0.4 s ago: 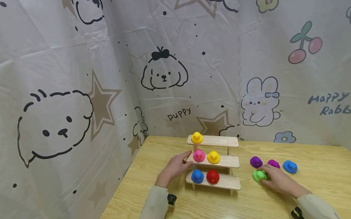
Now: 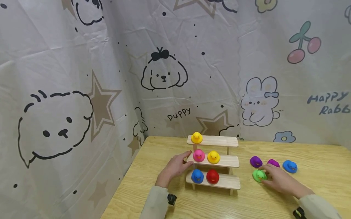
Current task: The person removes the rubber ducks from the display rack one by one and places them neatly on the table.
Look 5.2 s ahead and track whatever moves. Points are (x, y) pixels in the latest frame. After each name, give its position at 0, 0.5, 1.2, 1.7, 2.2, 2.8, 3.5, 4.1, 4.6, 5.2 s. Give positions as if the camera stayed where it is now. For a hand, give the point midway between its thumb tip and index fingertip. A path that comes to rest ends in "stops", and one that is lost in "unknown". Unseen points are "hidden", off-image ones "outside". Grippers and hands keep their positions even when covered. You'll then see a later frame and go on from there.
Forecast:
yellow rubber duck: (213, 157) (213, 157) (213, 157) (213, 157) (213, 157) (213, 157) (222, 158) (240, 160) (261, 165) (275, 173)
right hand: (256, 175) (253, 168) (232, 161) (219, 155) (212, 156) (210, 156) (220, 158) (237, 160) (257, 164) (271, 172)

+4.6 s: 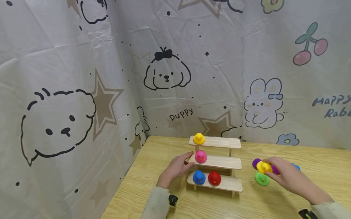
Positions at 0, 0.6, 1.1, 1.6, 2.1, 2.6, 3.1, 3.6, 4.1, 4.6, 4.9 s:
yellow rubber duck: (264, 167) (279, 176) (282, 181) stops
right hand: (260, 167) (274, 174) (277, 180) (277, 180) (276, 180) (266, 175) (246, 180) (224, 179) (213, 178) stops

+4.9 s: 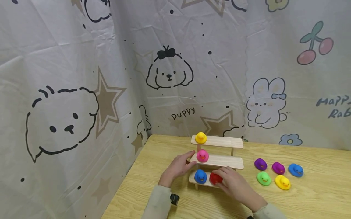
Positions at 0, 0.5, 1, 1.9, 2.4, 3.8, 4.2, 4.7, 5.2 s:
red rubber duck: (216, 178) (223, 182) (233, 181) (248, 178) (256, 177) (274, 176) (282, 176) (293, 176) (304, 181)
right hand: (213, 176) (220, 180) (230, 179) (244, 178) (253, 176) (270, 174) (276, 174) (288, 174) (298, 179)

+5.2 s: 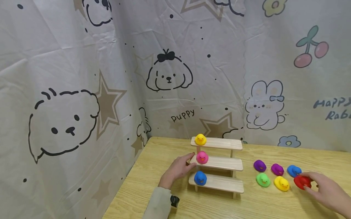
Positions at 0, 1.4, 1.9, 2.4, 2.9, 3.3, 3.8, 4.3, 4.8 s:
right hand: (297, 180) (295, 186) (288, 178) (265, 166) (246, 157) (234, 153) (224, 151) (213, 147) (206, 140)

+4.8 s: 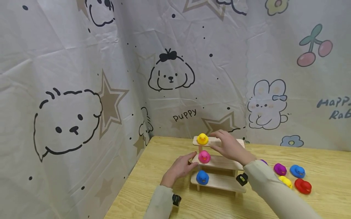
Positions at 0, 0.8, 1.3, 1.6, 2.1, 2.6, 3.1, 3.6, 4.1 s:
yellow rubber duck: (203, 139) (203, 139) (203, 139) (206, 139) (222, 144) (241, 149) (255, 153) (263, 162) (267, 171)
right hand: (208, 140) (201, 137) (201, 138) (203, 139) (219, 143) (238, 148) (252, 152) (260, 160) (263, 169)

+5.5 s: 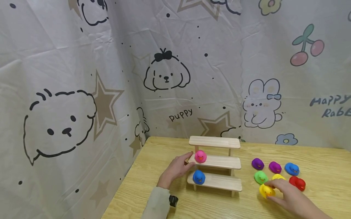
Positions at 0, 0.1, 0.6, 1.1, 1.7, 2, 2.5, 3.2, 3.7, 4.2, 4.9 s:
right hand: (261, 190) (261, 192) (262, 197) (262, 196) (259, 193) (258, 192) (256, 187) (245, 177) (236, 170) (226, 166) (214, 162)

